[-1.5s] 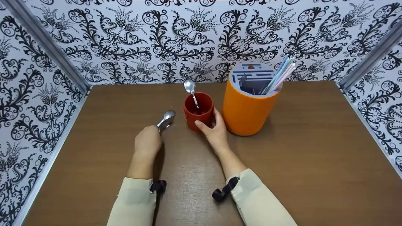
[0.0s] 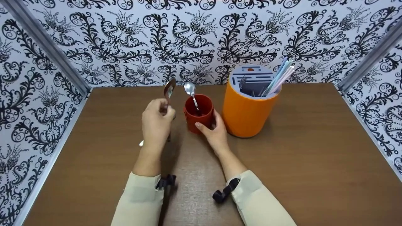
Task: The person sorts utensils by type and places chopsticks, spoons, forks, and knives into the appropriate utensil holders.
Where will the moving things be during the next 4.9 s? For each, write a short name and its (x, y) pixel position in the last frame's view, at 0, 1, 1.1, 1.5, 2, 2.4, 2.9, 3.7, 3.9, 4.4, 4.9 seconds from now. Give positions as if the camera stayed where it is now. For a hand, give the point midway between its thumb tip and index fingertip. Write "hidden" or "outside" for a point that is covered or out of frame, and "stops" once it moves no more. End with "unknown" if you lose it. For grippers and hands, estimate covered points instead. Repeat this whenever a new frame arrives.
all-metal spoon: (167, 102) (178, 97) (179, 98) (181, 100) (183, 103) stops
left hand: (170, 108) (181, 99) (182, 100) (185, 104) (185, 107) (184, 106) (184, 108) (175, 106) (171, 106) (163, 109) (162, 118)

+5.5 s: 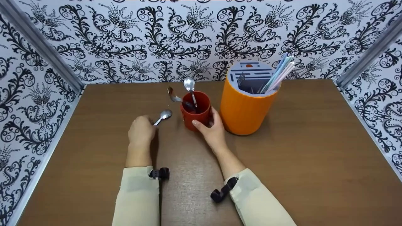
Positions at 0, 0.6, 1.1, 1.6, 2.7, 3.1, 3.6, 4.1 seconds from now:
white-handled spoon: (155, 124) (154, 125) (153, 126) (154, 125) (157, 117) (156, 114) (159, 110) (158, 105)
left hand: (155, 127) (153, 132) (151, 132) (151, 130) (159, 121) (159, 117) (160, 111) (160, 106)

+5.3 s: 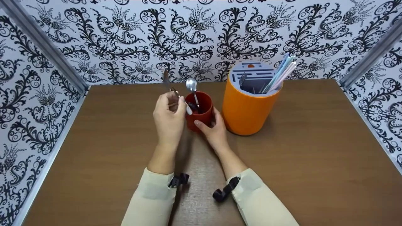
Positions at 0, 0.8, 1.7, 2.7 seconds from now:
white-handled spoon: (178, 95) (184, 100) (186, 105) (188, 108)
left hand: (182, 99) (187, 102) (188, 107) (187, 108)

